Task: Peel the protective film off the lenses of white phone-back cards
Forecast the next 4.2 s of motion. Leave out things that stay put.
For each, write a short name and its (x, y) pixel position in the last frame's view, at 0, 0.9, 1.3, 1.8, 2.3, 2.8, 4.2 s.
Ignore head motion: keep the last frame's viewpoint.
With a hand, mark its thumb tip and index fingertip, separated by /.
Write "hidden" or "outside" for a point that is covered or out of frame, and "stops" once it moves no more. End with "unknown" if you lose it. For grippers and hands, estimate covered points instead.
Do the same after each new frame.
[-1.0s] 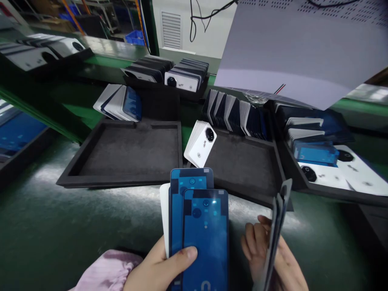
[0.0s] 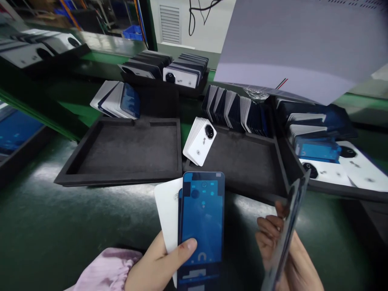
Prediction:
stack of white phone-back cards with blue backing: (287, 233) (251, 235) (238, 226) (285, 234) (296, 248) (295, 247) (262, 246)
small bunch of blue and white phone-back cards: (194, 225) (194, 225) (191, 225) (187, 225) (183, 219) (184, 223) (180, 246)
left hand: (194, 234)/(197, 222) (200, 229)/(199, 224) (194, 228)/(197, 229) (189, 224)/(189, 224) (185, 218)/(186, 211) (187, 223)/(186, 224) (192, 228)/(199, 229)
right hand: (281, 225)/(279, 212) (256, 233)/(251, 220) (242, 231)/(239, 213) (279, 226)/(276, 214) (279, 231)/(278, 227) (277, 232)/(277, 230) (260, 231)/(253, 218)

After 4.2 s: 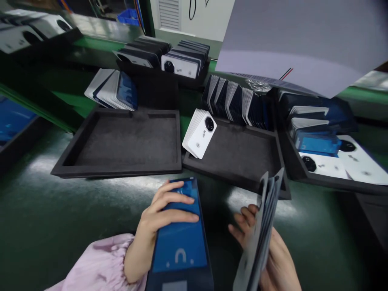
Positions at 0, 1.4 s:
stack of white phone-back cards with blue backing: (259, 234) (288, 225)
small bunch of blue and white phone-back cards: (179, 234) (198, 211)
left hand: (192, 218)/(198, 219) (186, 208)/(197, 197)
right hand: (258, 221)/(251, 209) (289, 227)/(285, 203)

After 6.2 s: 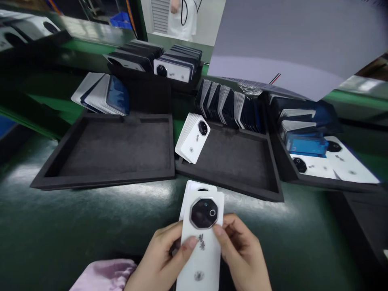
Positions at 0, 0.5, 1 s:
left hand: (195, 234)/(200, 239) (196, 241)/(197, 259) (201, 251)/(197, 268)
right hand: (217, 222)/(216, 229) (219, 229)/(219, 211) (222, 231)/(221, 227)

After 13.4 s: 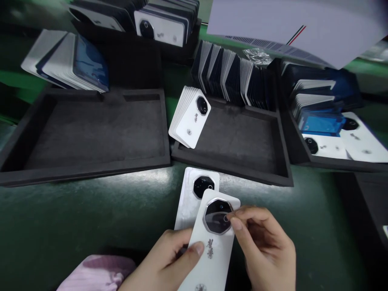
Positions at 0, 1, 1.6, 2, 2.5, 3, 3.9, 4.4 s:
white phone-back card with black lens: (210, 247) (209, 246) (204, 249) (204, 251) (204, 255) (204, 256) (209, 251) (212, 243)
clear protective lens film: (219, 217) (218, 216) (223, 216) (233, 230) (219, 223) (220, 225) (221, 220) (220, 218)
left hand: (209, 241)/(217, 257) (208, 240)/(219, 256) (205, 238)/(207, 259) (205, 237)/(205, 260) (207, 244)/(207, 266) (208, 247)/(206, 273) (207, 242)/(207, 265) (210, 241)/(202, 270)
right hand: (231, 217)/(234, 221) (228, 216)/(231, 219) (232, 214)/(233, 210) (232, 219)/(240, 193) (226, 218)/(231, 198) (228, 221)/(232, 201) (238, 213)/(238, 199) (229, 214)/(230, 201)

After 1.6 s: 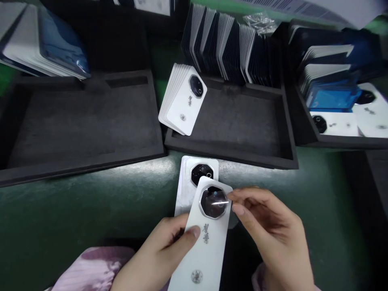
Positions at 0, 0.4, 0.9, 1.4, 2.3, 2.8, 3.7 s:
white phone-back card with black lens: (204, 236) (204, 238) (204, 242) (204, 243) (209, 239) (211, 232) (219, 225)
clear protective lens film: (222, 204) (233, 217) (218, 211) (219, 214) (220, 208) (219, 206) hidden
left hand: (205, 226)/(207, 245) (204, 225)/(206, 246) (207, 231)/(208, 252) (208, 235)/(206, 258) (206, 230)/(208, 251) (209, 229)/(202, 257) (210, 244)/(235, 234)
right hand: (232, 201)/(232, 198) (231, 206)/(240, 180) (226, 205)/(231, 186) (228, 209)/(232, 188) (238, 200)/(238, 186) (228, 202)/(229, 189) (236, 207)/(238, 203)

